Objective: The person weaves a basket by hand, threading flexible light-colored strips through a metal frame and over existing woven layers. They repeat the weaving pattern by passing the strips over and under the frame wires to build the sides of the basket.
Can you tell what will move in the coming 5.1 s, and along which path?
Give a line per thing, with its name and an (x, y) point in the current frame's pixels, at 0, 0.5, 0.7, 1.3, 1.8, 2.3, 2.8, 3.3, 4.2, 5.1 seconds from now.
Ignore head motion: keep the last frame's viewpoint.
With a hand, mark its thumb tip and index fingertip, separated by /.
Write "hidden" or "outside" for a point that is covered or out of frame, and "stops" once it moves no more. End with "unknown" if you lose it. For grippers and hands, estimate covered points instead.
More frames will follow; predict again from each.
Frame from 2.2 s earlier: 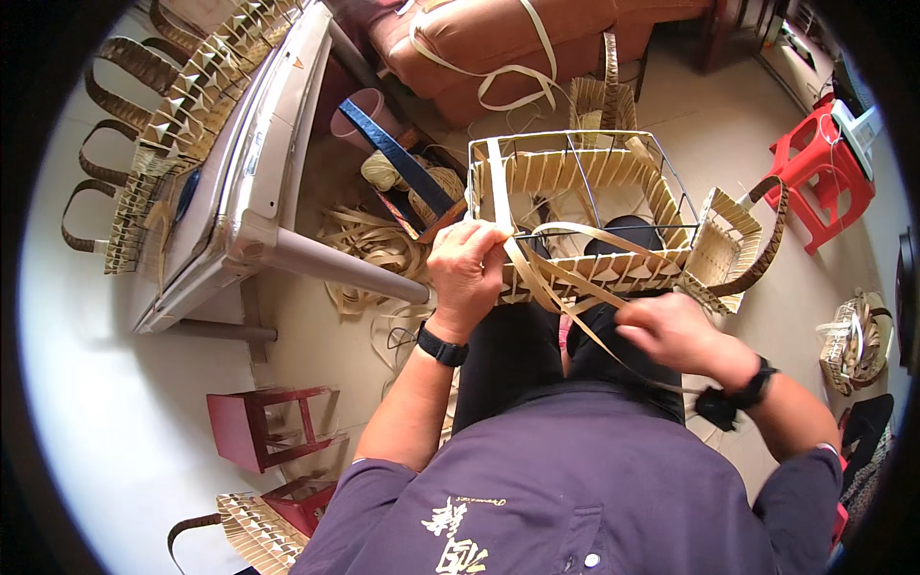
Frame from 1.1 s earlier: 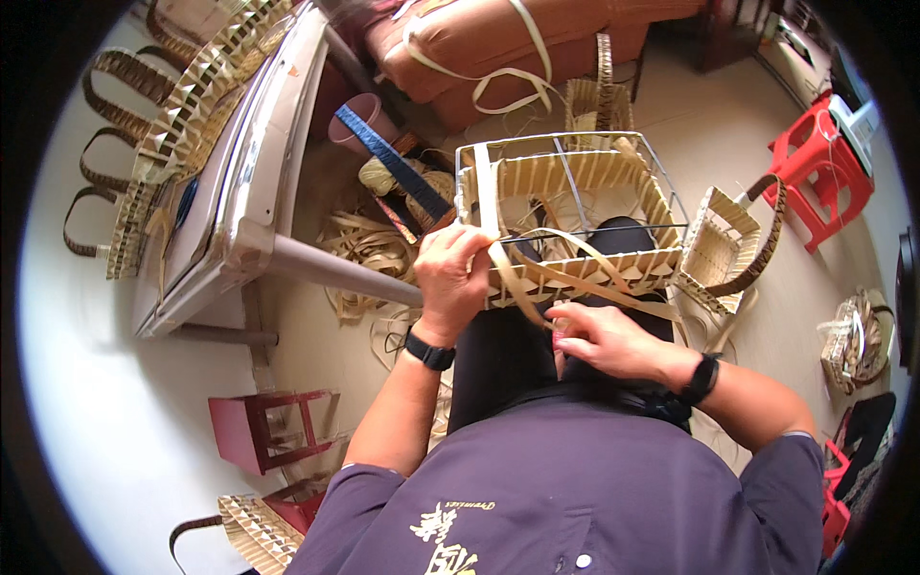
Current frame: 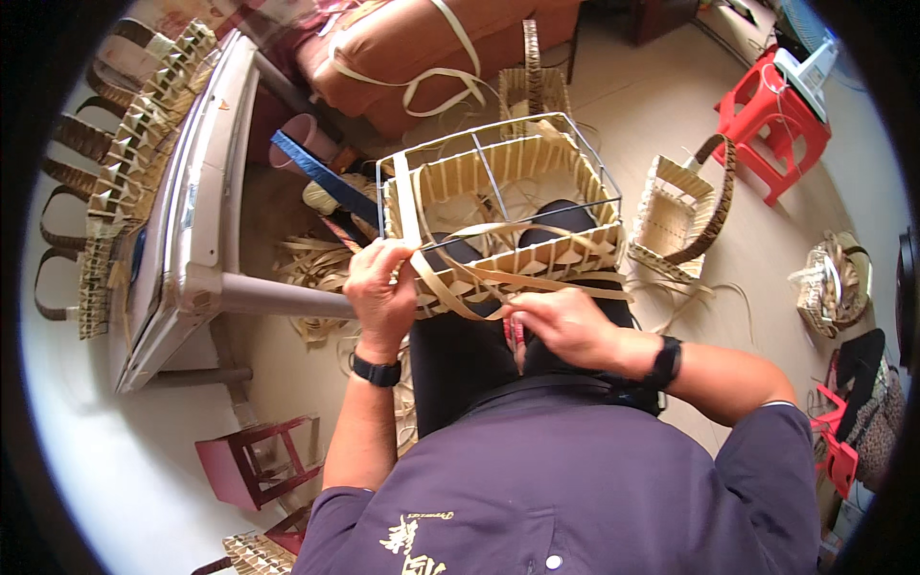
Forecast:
long light-colored weaving strip: (453, 299) (517, 337) (482, 308) (527, 288) (512, 281) (518, 287) (496, 292) (497, 306) (506, 287) (508, 297)
left hand: (419, 275)/(423, 267) (413, 278)/(417, 269) (427, 273)/(431, 265) (431, 272)/(434, 266) (437, 265)/(438, 263) (438, 269)/(441, 264) (438, 262)/(439, 261) (431, 272)/(432, 265) (447, 268)/(449, 262) (437, 274)/(437, 269)
right hand: (524, 325)/(519, 327) (795, 449)/(796, 443) (694, 343)/(688, 343) (749, 395)/(753, 389) (609, 311)/(598, 281) (719, 372)/(712, 371) (575, 314)/(566, 293) (806, 421)/(809, 410) (746, 378)/(746, 381) (813, 395)/(817, 384)

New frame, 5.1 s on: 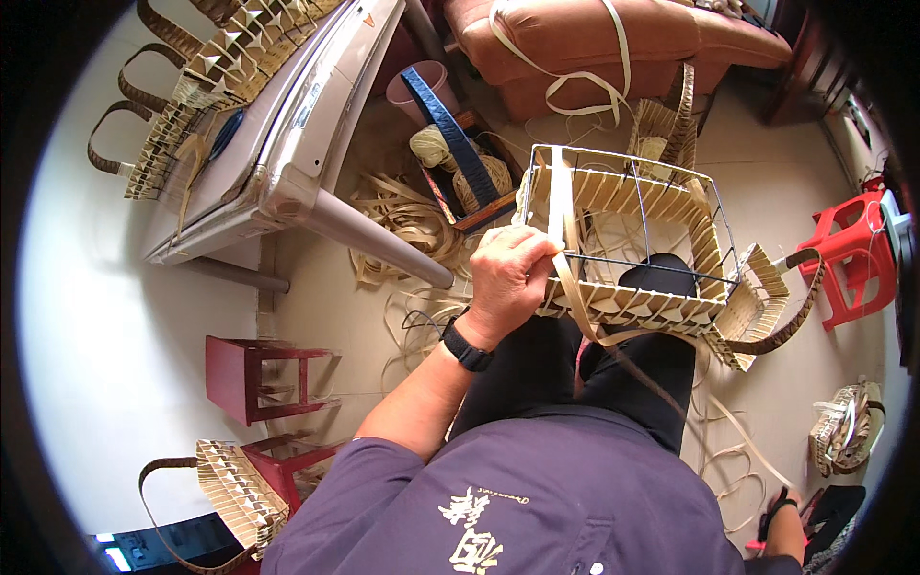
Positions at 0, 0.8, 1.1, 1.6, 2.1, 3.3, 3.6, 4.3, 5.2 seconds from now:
wire-frame basket with woven sides: (627, 237) (643, 238) (635, 240) (642, 237) (638, 247) (643, 240) stops
long light-colored weaving strip: (582, 310) (583, 298) (585, 304) (627, 292) (625, 192) (577, 199) (576, 204) (578, 208) (581, 291)
left hand: (560, 269)/(563, 266) (576, 273)/(580, 267) (568, 272)/(574, 267) (585, 274)/(584, 271) (613, 287)/(611, 258) (588, 273)/(574, 265) (585, 271)/(572, 261) (586, 265)/(574, 256) (579, 282)/(598, 270)
right hand: (783, 520)/(790, 513) (750, 462)/(754, 463) (723, 410)/(724, 400) (672, 350)/(663, 374) (603, 157)/(598, 184) (713, 312)/(698, 283) (602, 290)/(598, 259) (567, 274)/(554, 278) (592, 311)/(589, 340)

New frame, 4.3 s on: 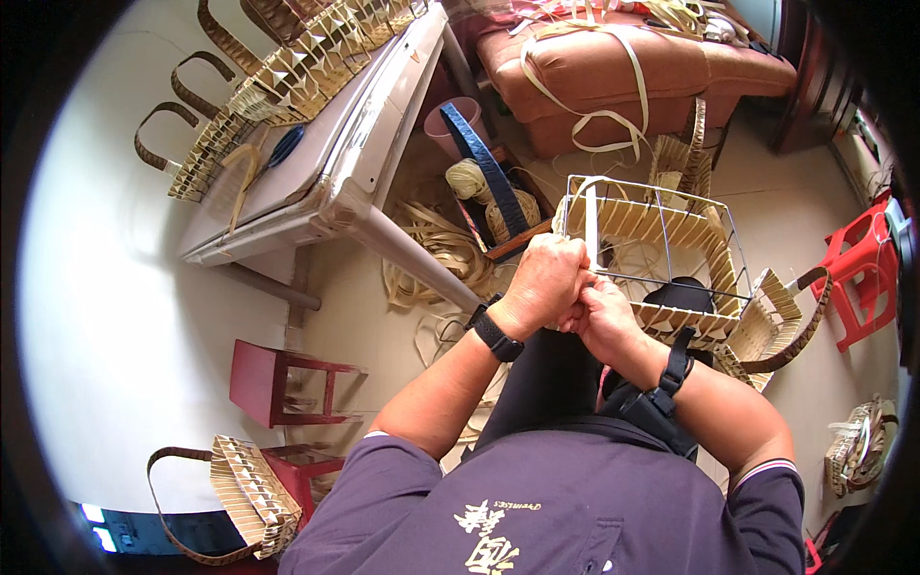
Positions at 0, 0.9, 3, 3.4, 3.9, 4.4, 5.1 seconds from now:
long light-colored weaving strip: (591, 237) (595, 309) (620, 332) (614, 331) (632, 346) (598, 321) (608, 325)
left hand: (599, 287)/(589, 279) (593, 301)/(609, 290) (603, 290)/(610, 287) (596, 292)/(599, 289) (606, 290)/(615, 285) (591, 294)/(596, 290) (595, 294)/(597, 290)
right hand: (584, 297)/(572, 300) (606, 327)/(603, 353) (733, 413)/(732, 407) (612, 348)/(604, 359) (785, 454)/(785, 462) (641, 341)/(634, 359) (656, 365)/(655, 377)

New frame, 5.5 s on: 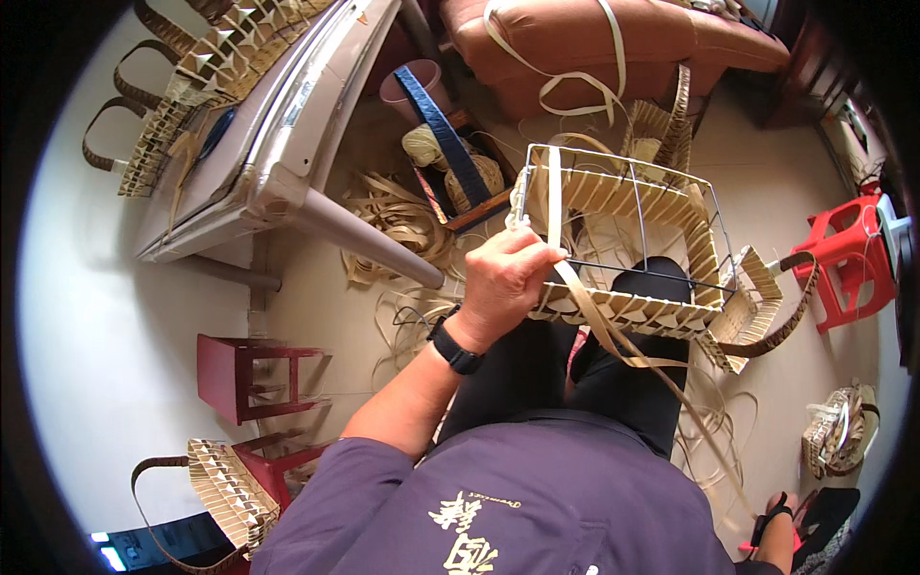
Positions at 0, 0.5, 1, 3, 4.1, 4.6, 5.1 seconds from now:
long light-colored weaving strip: (592, 313) (570, 294) (563, 305) (587, 309) (577, 302) (559, 293) (587, 304)
right hand: (755, 454)/(756, 455) (589, 330)/(579, 338) (780, 501)/(783, 499) (778, 470)/(785, 468) (761, 465)/(765, 466) (589, 341)/(585, 341) (763, 480)/(765, 479)

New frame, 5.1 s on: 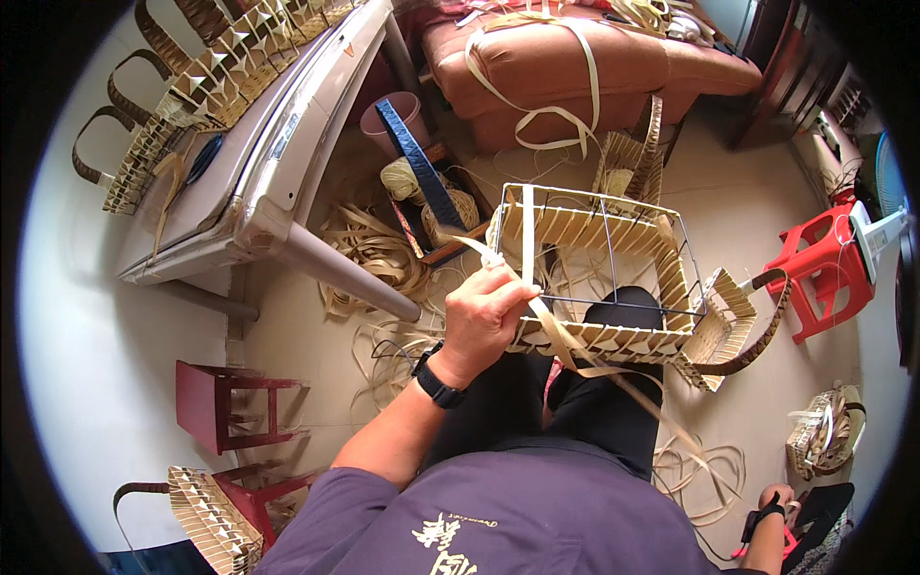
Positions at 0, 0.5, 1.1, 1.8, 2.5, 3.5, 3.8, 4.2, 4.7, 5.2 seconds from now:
long light-colored weaving strip: (558, 333) (548, 324) (561, 339) (549, 333) (554, 336) (591, 244) (592, 254) (601, 256) (596, 257) (593, 264)
right hand: (745, 487)/(747, 486) (589, 373)/(580, 370) (720, 423)/(721, 417) (596, 381)/(585, 376) (688, 412)/(681, 383) (689, 199)/(663, 196) (655, 314)/(639, 306) (551, 347)/(542, 300) (545, 328)/(533, 302) (536, 344)/(538, 308)

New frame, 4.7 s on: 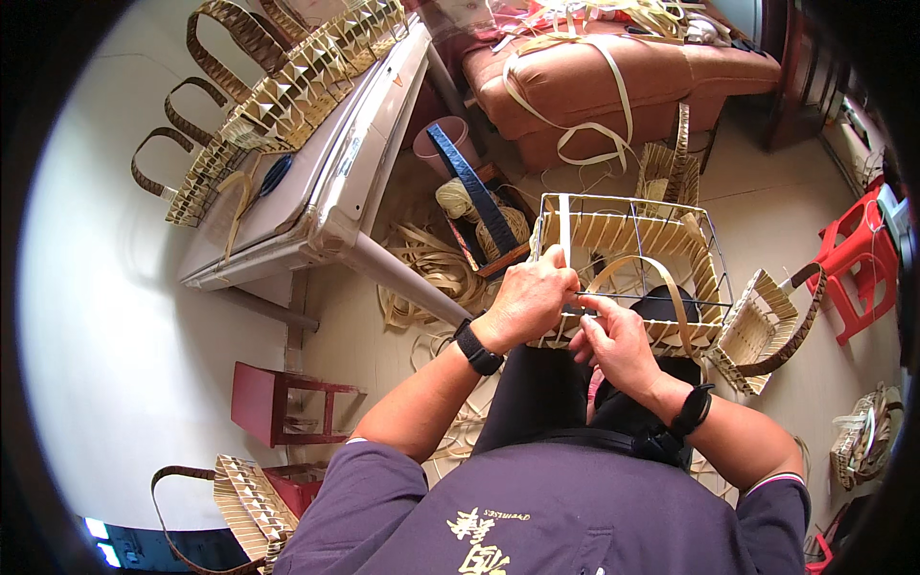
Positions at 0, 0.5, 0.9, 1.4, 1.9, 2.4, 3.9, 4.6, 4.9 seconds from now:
long light-colored weaving strip: (638, 260) (636, 267) (636, 285) (612, 347) (683, 358) (658, 260) (637, 375) (664, 367) (651, 313)
left hand: (586, 309)/(581, 304) (592, 312)/(589, 303) (593, 309)/(591, 300) (594, 317)/(598, 306) (598, 311)/(591, 308) (602, 303)/(589, 302) (602, 306)/(599, 305) (609, 315)/(606, 308) (609, 313)/(607, 312)
right hand: (593, 326)/(583, 303) (586, 342)/(589, 311) (590, 324)/(584, 339) (650, 424)/(635, 421) (785, 479)/(771, 464) (623, 366)/(632, 339) (697, 423)/(693, 411) (777, 472)/(778, 475) (779, 440)/(780, 429)

